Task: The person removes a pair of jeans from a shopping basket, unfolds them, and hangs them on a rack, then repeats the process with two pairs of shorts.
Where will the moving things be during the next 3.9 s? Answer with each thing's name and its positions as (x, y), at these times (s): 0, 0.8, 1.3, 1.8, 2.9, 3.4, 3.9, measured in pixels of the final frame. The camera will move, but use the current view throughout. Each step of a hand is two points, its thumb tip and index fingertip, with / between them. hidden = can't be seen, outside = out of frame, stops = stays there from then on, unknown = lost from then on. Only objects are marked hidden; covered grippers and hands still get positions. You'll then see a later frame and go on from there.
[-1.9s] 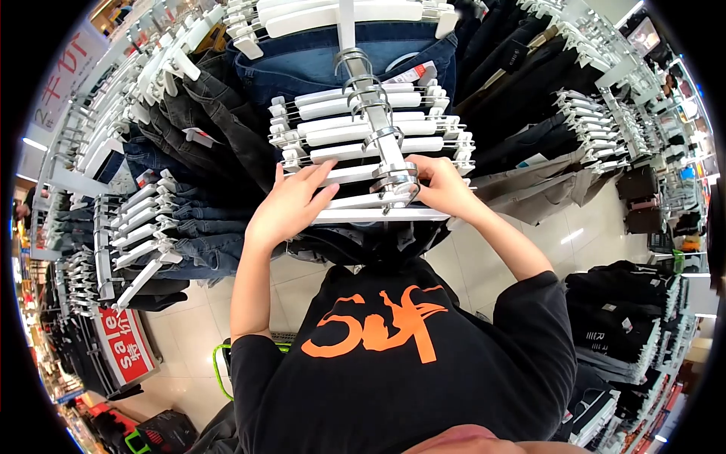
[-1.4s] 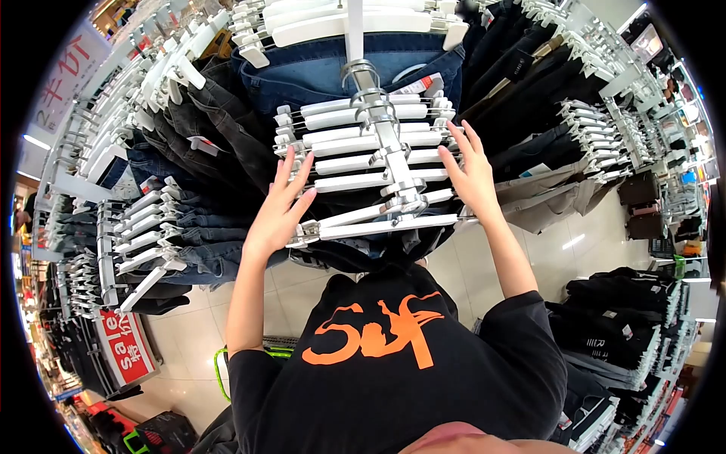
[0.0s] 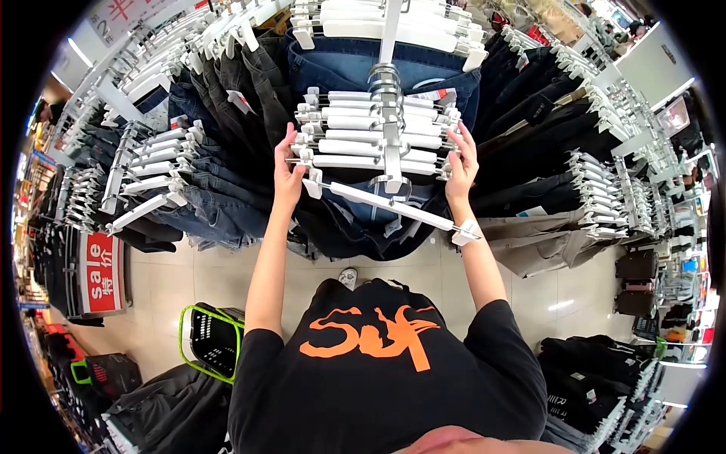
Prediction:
left hand: (303, 167)/(295, 131) (285, 133)/(295, 122) (297, 129)/(297, 123) (305, 134)/(306, 136) (301, 117)/(302, 119) (307, 117)/(306, 117) (315, 121)/(307, 110)
right hand: (452, 153)/(450, 134) (466, 150)/(467, 132) (465, 149)/(456, 138) (468, 146)/(462, 146) (462, 146)/(461, 134) (456, 140)/(462, 135) (456, 142)/(460, 122)

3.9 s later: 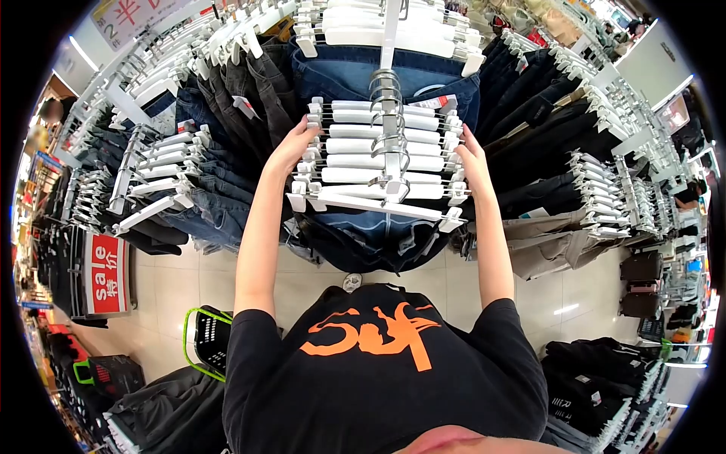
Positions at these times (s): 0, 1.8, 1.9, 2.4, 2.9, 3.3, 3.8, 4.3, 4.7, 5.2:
black drawstring shorts: hidden hidden hidden (233, 337) (233, 337) (233, 337) (233, 337) (233, 337) (216, 342) (179, 379)
left hand: (319, 126)/(311, 116) (301, 337)/(300, 335) (324, 379)/(323, 379) (312, 400)/(311, 399) (287, 385)/(286, 382) (267, 387)/(268, 384) (232, 360)/(232, 357) (257, 335)/(256, 334) (218, 346)/(218, 345) (171, 378)/(169, 375)
right hand: (456, 145)/(460, 125) (446, 305)/(447, 301) (445, 323)/(446, 321) (312, 255)/(314, 258) (264, 346)/(262, 346) (233, 314)/(234, 312) (241, 338)/(232, 330) (243, 331)/(239, 326) (248, 331)/(243, 325) (186, 365)/(170, 354)

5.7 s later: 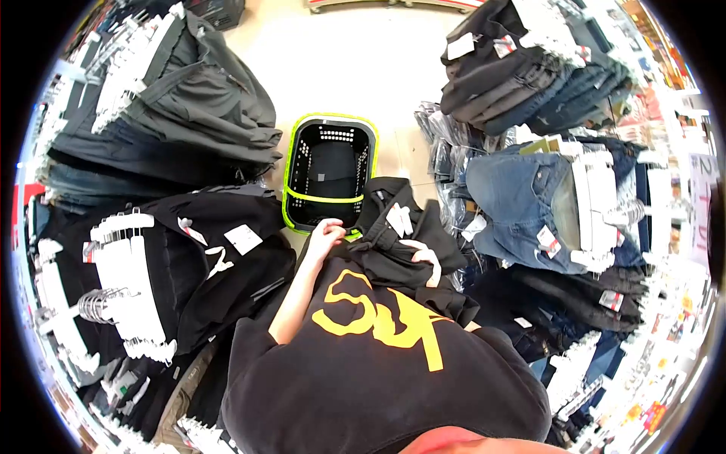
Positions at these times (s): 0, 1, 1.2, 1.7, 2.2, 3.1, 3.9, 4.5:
black drawstring shorts: (403, 238) (418, 243) (423, 261) (401, 324) (448, 419) (445, 452) (419, 435) outside
left hand: (347, 236)/(345, 221) (384, 262)/(395, 256) (381, 302)/(394, 300) (440, 343)/(445, 334) (476, 397)/(490, 392) (488, 440)/(499, 438) (443, 421)/(449, 418) outside
right hand: (394, 256)/(403, 221) (436, 328)/(457, 318) (425, 323)/(448, 308) (413, 353)/(414, 336) (448, 453)/outside outside (383, 450)/(378, 451) outside

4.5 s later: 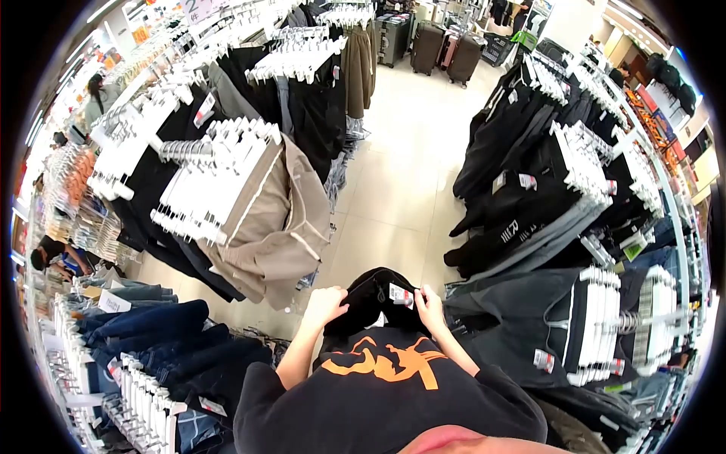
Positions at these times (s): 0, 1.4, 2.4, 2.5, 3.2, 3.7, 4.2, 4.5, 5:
black drawstring shorts: (378, 301) (371, 144) (337, 85) (335, 83) (334, 77) (339, 70) (347, 66) (346, 69) (337, 69)
left hand: (348, 308)/(340, 302) (350, 160)/(347, 161) (317, 103)/(316, 101) (314, 103)/(314, 102) (311, 100)/(309, 97) (314, 91)/(312, 90) (327, 85)/(325, 85) (321, 90)/(318, 89) (308, 89)/(304, 90)
right hand: (416, 292)/(421, 297) (406, 129)/(405, 136) (354, 65)/(350, 66) (352, 62)/(347, 62) (351, 57)/(348, 55) (351, 52)/(349, 50) stops

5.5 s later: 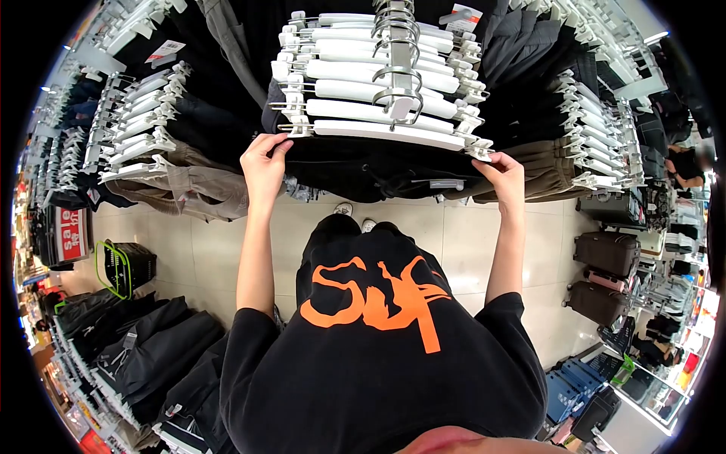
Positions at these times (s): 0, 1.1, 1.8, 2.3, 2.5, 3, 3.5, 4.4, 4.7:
black drawstring shorts: (380, 168) (337, 183) (272, 177) (280, 177) (280, 172) (266, 156) (269, 157) (276, 160) (313, 172)
white clip hanger: (389, 132) (389, 132) (384, 138) (366, 149) (347, 130) (343, 121) (345, 124) (355, 136) (361, 139)
left hand: (288, 141)/(284, 135) (297, 155)/(300, 149) (259, 163)/(255, 156) (268, 154)/(261, 148) (266, 145)/(259, 140) (259, 130)/(251, 124) (257, 134)/(249, 128) (260, 136)/(252, 131) (266, 132)/(257, 132)
right hand: (477, 163)/(481, 160) (455, 182)/(458, 180) (291, 149)/(311, 122) (281, 151)/(304, 129) (263, 135)/(291, 120) (264, 125)/(289, 109) (260, 132)/(285, 114) (286, 176)/(287, 160) (359, 185)/(369, 176)

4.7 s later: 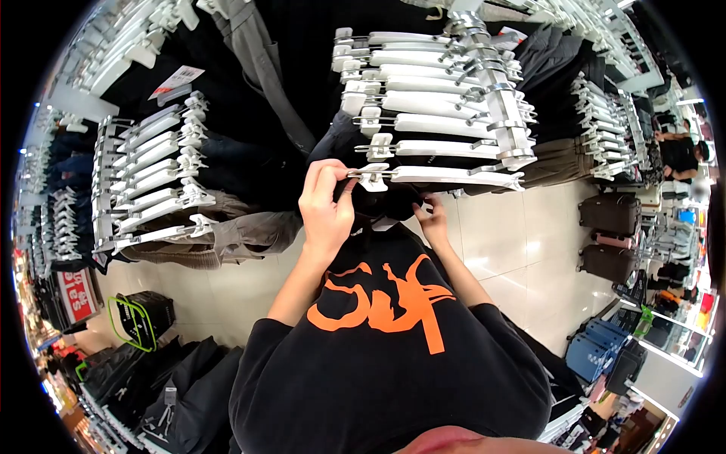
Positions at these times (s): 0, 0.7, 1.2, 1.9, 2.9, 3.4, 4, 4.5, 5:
black drawstring shorts: (386, 205) (377, 208) (390, 210) (453, 208) (478, 213) (487, 213) (416, 193) stops
white clip hanger: (448, 175) (443, 177) (433, 169) (454, 175) (501, 180) (495, 179) (464, 173) (464, 173) hidden
left hand: (352, 177)/(345, 178) (353, 176)/(347, 179) (348, 179)/(343, 182) (394, 197)/(390, 195) (554, 219)/(541, 195) (550, 216)/(537, 193) (430, 249)/(432, 243) (335, 346)/(337, 346) (297, 367)/(297, 363)
right hand: (415, 206)/(424, 196) (407, 214)/(413, 206) (438, 215)/(437, 210) (529, 198)/(526, 195) (534, 209)/(532, 205) (538, 209)/(543, 208) (475, 220)/(487, 202) (410, 218)/(411, 217) (278, 309)/(275, 307)

